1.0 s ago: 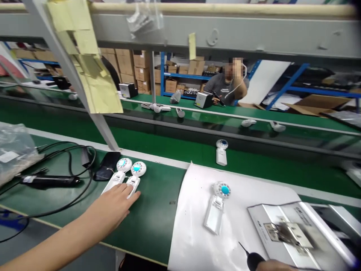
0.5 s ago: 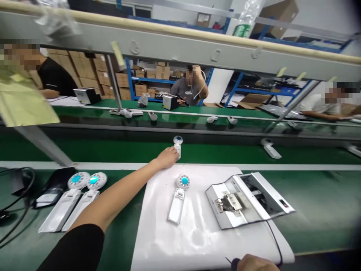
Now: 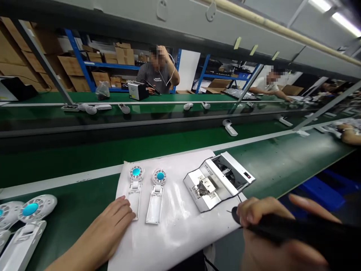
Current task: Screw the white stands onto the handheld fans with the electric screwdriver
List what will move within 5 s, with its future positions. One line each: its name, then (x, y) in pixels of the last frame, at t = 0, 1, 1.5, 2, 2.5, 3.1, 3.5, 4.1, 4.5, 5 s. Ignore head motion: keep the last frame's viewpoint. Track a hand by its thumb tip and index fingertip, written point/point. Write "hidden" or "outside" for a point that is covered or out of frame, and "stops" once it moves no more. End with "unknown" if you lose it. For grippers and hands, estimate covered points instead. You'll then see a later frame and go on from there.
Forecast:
black electric screwdriver: hidden (243, 192) (240, 191) (228, 186) (208, 178) (193, 180) (184, 182) (220, 175) (181, 182) (175, 179)
white handheld fan with stand: (134, 191) (149, 195) (145, 199) (147, 203) (146, 206) (145, 204) (146, 207) (145, 210) (144, 208) (145, 206)
left hand: (124, 219)/(137, 218) (163, 242)/(164, 229) (158, 245)/(159, 232) (162, 242)/(160, 244) (164, 249)/(159, 252) (164, 247)/(157, 251) (163, 246)/(157, 252) (164, 245)/(158, 250) (165, 249)/(159, 249) (165, 248)/(158, 249)

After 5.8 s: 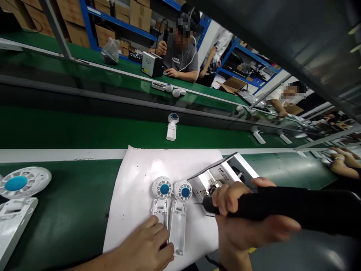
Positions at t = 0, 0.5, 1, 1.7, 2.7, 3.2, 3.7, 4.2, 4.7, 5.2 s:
black electric screwdriver: (288, 208) (211, 193) (200, 182) (242, 203) (200, 192) (293, 225) (295, 216) (297, 206) (243, 204) (264, 204)
white handheld fan with stand: (179, 216) (179, 216) (179, 216) (179, 216) (171, 220) (164, 132) hidden hidden hidden hidden
white handheld fan with stand: (161, 207) (161, 205) (160, 206) (161, 206) (158, 201) (164, 112) hidden hidden hidden hidden
white handheld fan with stand: (172, 126) (172, 126) (172, 126) (172, 126) (172, 126) (172, 126) (76, 112) (173, 201) (173, 204) (171, 202)
left hand: (172, 247)/(166, 252) (174, 250)/(166, 251) (173, 248)/(166, 248) (176, 251)/(167, 251) (171, 247)/(162, 242) (136, 138)/(141, 139) (86, 129)/(84, 130) (173, 252)/(173, 249) (178, 253)/(175, 249) (177, 254)/(173, 250)
right hand: (290, 221)/(249, 180) (205, 207)/(192, 180) (206, 198)/(192, 173) (268, 230)/(225, 177) (193, 212)/(182, 178) (340, 267)/(271, 196) unknown

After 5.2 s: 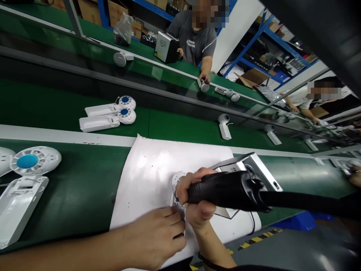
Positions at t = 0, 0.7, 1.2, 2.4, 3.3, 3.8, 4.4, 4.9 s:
black electric screwdriver: (303, 223) (332, 226) (291, 222) outside (330, 265) (241, 196) (254, 205) (344, 223)
white handheld fan with stand: (178, 197) (180, 199) (180, 200) (157, 115) (119, 115) stops
white handheld fan with stand: (225, 126) (225, 126) (225, 126) (225, 126) (187, 201) (179, 201) (182, 203) (183, 203)
left hand: (180, 247)/(177, 243) (182, 242)/(175, 244) (182, 246)/(176, 244) (140, 124)/(148, 124) (177, 226)/(176, 221) (178, 246)/(176, 238) (176, 246)/(174, 240) (178, 245)/(174, 242)

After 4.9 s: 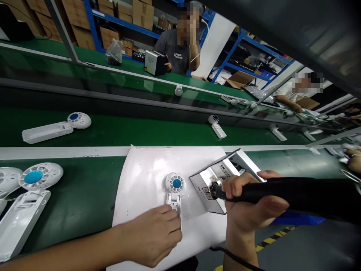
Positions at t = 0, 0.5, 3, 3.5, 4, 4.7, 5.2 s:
black electric screwdriver: (293, 196) (233, 184) hidden (347, 233) (293, 206) (199, 170) (186, 170)
white handheld fan with stand: (174, 201) (171, 200) outside stops
white handheld fan with stand: (6, 192) (6, 192) (53, 148) (154, 174) (167, 193) stops
white handheld fan with stand: (27, 205) (27, 205) (58, 145) (176, 179) (184, 205) stops
left hand: (176, 246)/(173, 244) (176, 247)/(175, 241) (46, 162)/(53, 155) (165, 204)/(171, 203) (180, 227)/(175, 229) (182, 233)/(177, 231) (181, 233)/(175, 227)
right hand: (289, 204)/(259, 177) (226, 194)/(209, 173) unknown

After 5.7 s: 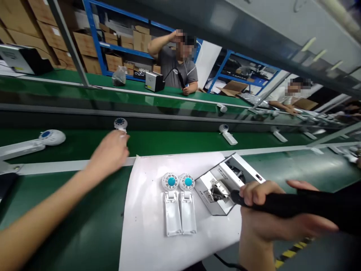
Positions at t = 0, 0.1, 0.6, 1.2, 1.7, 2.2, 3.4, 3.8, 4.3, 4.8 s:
black electric screwdriver: (302, 205) (308, 205) (267, 200) (182, 198) (163, 196) hidden (188, 177) (177, 175) (272, 194) (217, 187)
white handheld fan with stand: (120, 128) (120, 133) (113, 149) (145, 212) (145, 209) (148, 203) (149, 200) stops
left hand: (129, 149)/(130, 142) (118, 142)/(117, 140) (130, 169)/(133, 166) (157, 268)/(156, 258) (156, 269)/(151, 262) (156, 257)/(153, 256) (169, 239)/(167, 238) (167, 239)/(169, 237) (167, 239)/(166, 242) (168, 240)/(165, 239)
right hand: (350, 235)/(293, 185) (322, 221)/(280, 184) (274, 209)/(239, 179) (177, 218)/(165, 183) (142, 217)/(147, 190) unknown

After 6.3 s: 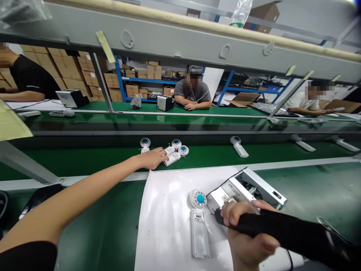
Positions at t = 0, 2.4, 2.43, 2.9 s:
black electric screwdriver: (282, 233) (190, 189) (191, 188) (280, 217)
white handheld fan with stand: (177, 155) (133, 158) stops
white handheld fan with stand: (171, 149) (131, 152) stops
white handheld fan with stand: (145, 147) (180, 213) (181, 215) (182, 218)
right hand: (286, 251)/(258, 206) (178, 200)/(181, 188) (180, 201)/(182, 188) (273, 222)/(260, 197)

